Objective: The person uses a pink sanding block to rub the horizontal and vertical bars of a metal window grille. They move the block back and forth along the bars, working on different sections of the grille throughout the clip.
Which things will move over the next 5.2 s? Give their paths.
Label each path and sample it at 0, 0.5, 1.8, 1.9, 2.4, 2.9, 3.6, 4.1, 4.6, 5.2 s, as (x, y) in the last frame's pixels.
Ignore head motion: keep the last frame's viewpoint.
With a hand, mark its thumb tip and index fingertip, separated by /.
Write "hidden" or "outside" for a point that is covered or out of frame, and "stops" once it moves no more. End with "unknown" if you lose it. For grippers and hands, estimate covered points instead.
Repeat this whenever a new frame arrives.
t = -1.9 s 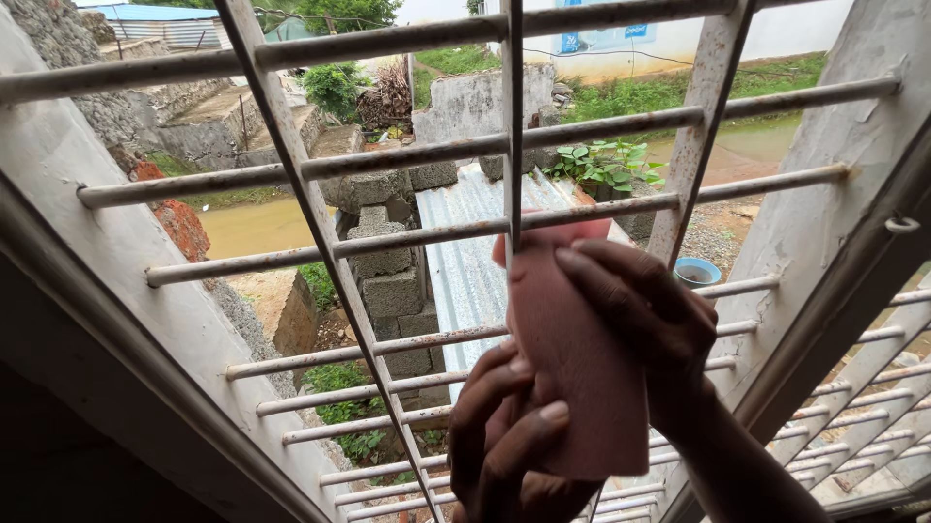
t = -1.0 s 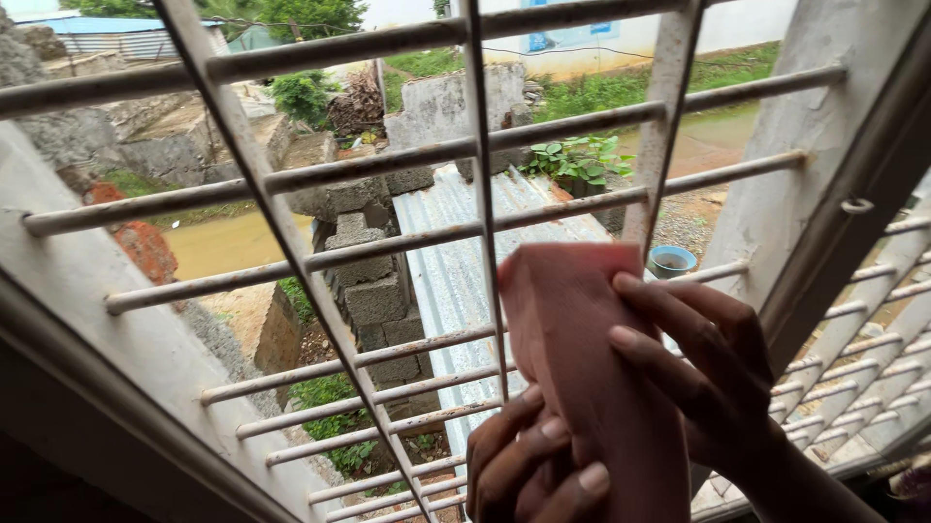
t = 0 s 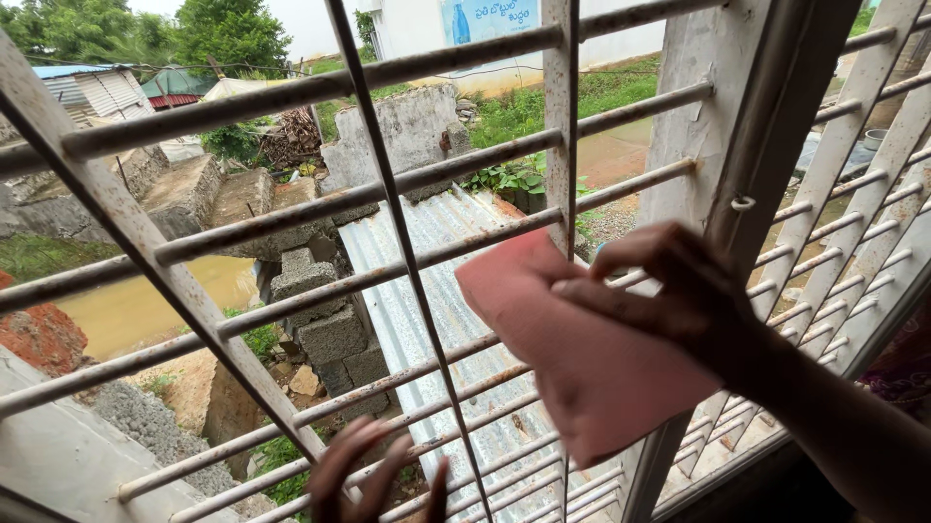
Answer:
pink sanding sponge block: (585, 349) (763, 379) (663, 324) (658, 323) (675, 364) (412, 501) (284, 453) outside (191, 489) (219, 480)
left hand: (443, 462)/(405, 445) (610, 478)/(578, 465) (708, 386)/(694, 327) (697, 394)/(686, 335) (689, 456)/(689, 406) unknown
right hand: (582, 316)/(560, 274) (688, 403)/(690, 277) (651, 300)/(616, 271) (643, 303)/(609, 283) (662, 326)/(651, 295) (456, 484)/(411, 451) (322, 412)/(288, 363) outside (259, 451)/(194, 425) (270, 406)/(231, 396)

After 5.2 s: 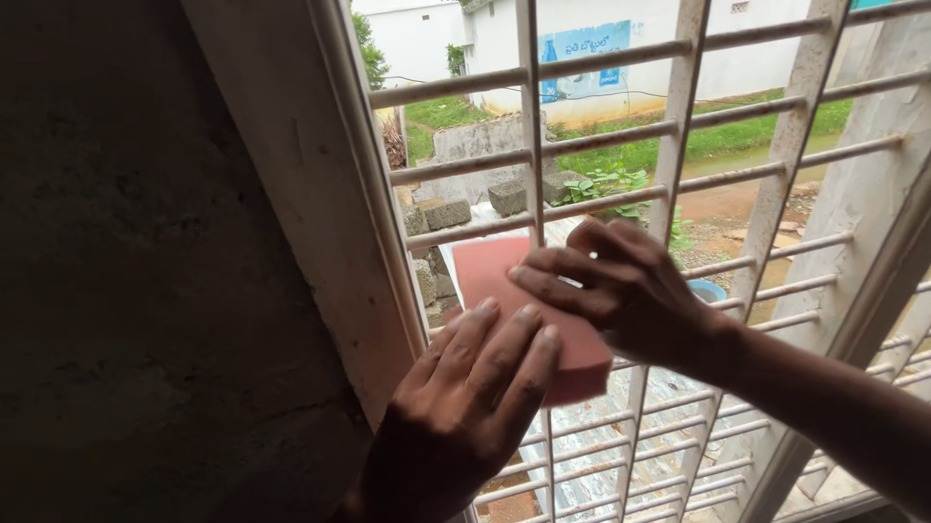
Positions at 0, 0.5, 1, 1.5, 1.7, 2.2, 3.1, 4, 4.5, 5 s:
pink sanding sponge block: (529, 320) (530, 342) (534, 481) (511, 520) (500, 519) (495, 504) (533, 473) (541, 488) (548, 479) outside
left hand: (539, 377)/(545, 329) (551, 420)/(555, 377) unknown
right hand: (539, 286)/(518, 271) (559, 335)/(524, 304) (555, 503)/(537, 463) outside outside/(518, 517) outside/(504, 500) (528, 506)/(550, 467) (551, 513)/(558, 475) (553, 505)/(560, 466) outside

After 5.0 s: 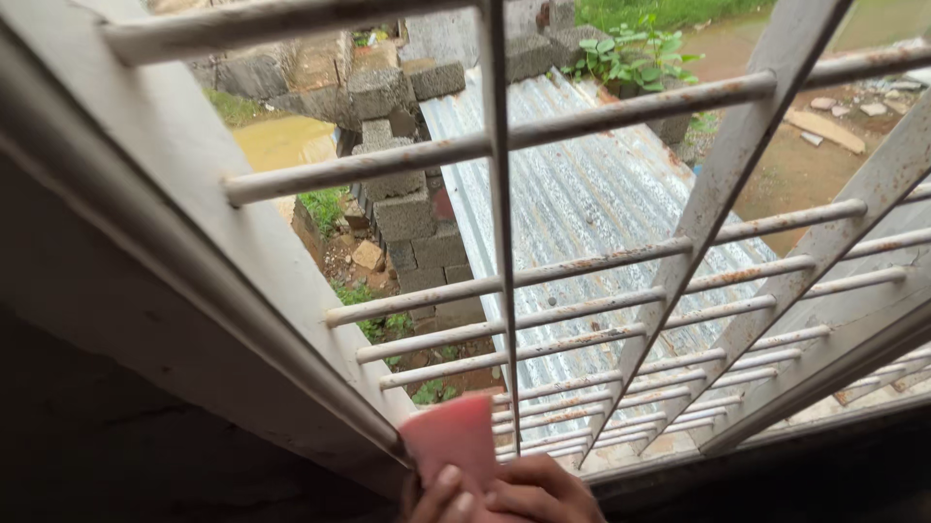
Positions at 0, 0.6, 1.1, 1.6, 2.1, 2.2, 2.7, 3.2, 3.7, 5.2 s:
pink sanding sponge block: (458, 472) (480, 486) (583, 456) (565, 449) (562, 456) (560, 445) (587, 428) (618, 413) (644, 407) (657, 460)
left hand: (479, 484)/(474, 462) (515, 498)/(507, 473) (577, 481)/(569, 449) (546, 469)/(541, 440) (545, 466)/(541, 441) (537, 469)/(531, 441) (556, 449)/(555, 423) (604, 409)/(600, 370) (620, 396)/(610, 358) (630, 464)/(616, 439)
right hand: (498, 511)/(498, 493) outside/(537, 511) (609, 449)/(599, 412) (595, 451)/(549, 388) (583, 436)/(534, 395) (577, 430)/(529, 394) (603, 459)/(606, 421) (638, 445)/(638, 399) (658, 427)/(658, 376) (718, 484)/(722, 453)

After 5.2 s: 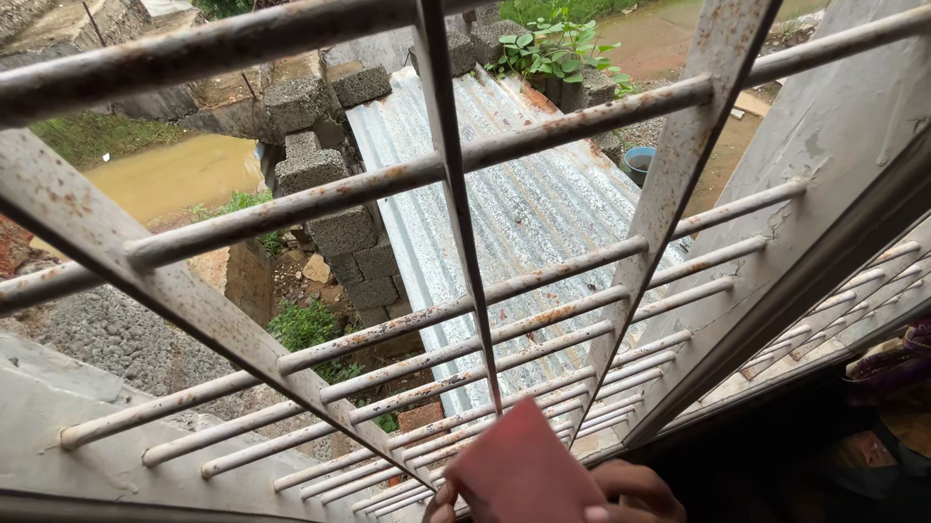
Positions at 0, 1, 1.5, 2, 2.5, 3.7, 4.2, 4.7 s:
pink sanding sponge block: (531, 487) (639, 419) (631, 420) (711, 475) (709, 407) (688, 401) (750, 391) (757, 422)
left hand: (514, 490)/(492, 470) (596, 414)/(606, 393) (596, 421)/(613, 398) (703, 509)/(702, 479) (705, 472)/(713, 441) (678, 443)/(680, 403) (720, 411)/(727, 372) (735, 448)/(738, 409)
right hand: (585, 506)/(586, 476) (667, 428)/(671, 382) (658, 444)/(661, 393) (746, 493)/(735, 455) (727, 410)/(730, 374) (683, 407)/(692, 366) (754, 397)/(761, 351) (767, 433)/(758, 386)

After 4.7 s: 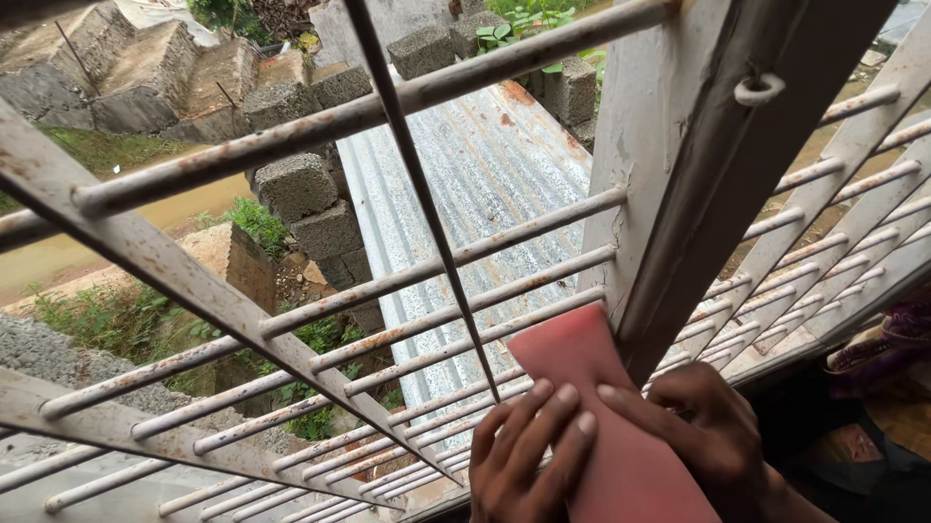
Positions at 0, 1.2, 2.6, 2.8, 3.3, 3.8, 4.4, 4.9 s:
pink sanding sponge block: (611, 429) (573, 433) (618, 416) (593, 430) (650, 430) (588, 419) (617, 399) (654, 373)
left hand: (584, 457)/(584, 417) (535, 428)/(532, 378) (568, 392)/(571, 343) (543, 411)/(543, 362) (622, 444)/(631, 411) (532, 403)/(541, 361) (558, 375)/(570, 337) (597, 322)/(612, 276)
right hand: (631, 439)/(617, 392) (557, 415)/(548, 370) (548, 407)/(551, 362) (564, 417)/(571, 371) unknown

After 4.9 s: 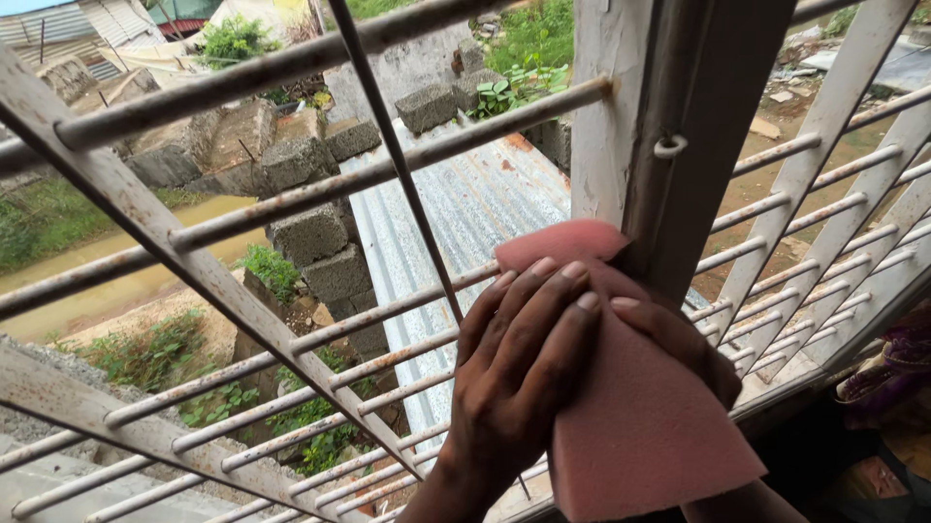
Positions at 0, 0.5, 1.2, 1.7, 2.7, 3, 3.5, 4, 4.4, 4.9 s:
pink sanding sponge block: (626, 378) (597, 383) (468, 435) (402, 429) (438, 431) (406, 462) (480, 442) (410, 471) (493, 436) (500, 459)
left hand: (576, 335)/(585, 293) (540, 348)/(548, 306) (458, 447)/(448, 413) (355, 403)/(356, 366) (399, 376)/(382, 348) (358, 423)/(349, 390) (433, 401)/(430, 368) (369, 432)/(366, 399) (442, 390)/(440, 352) (450, 429)/(458, 388)

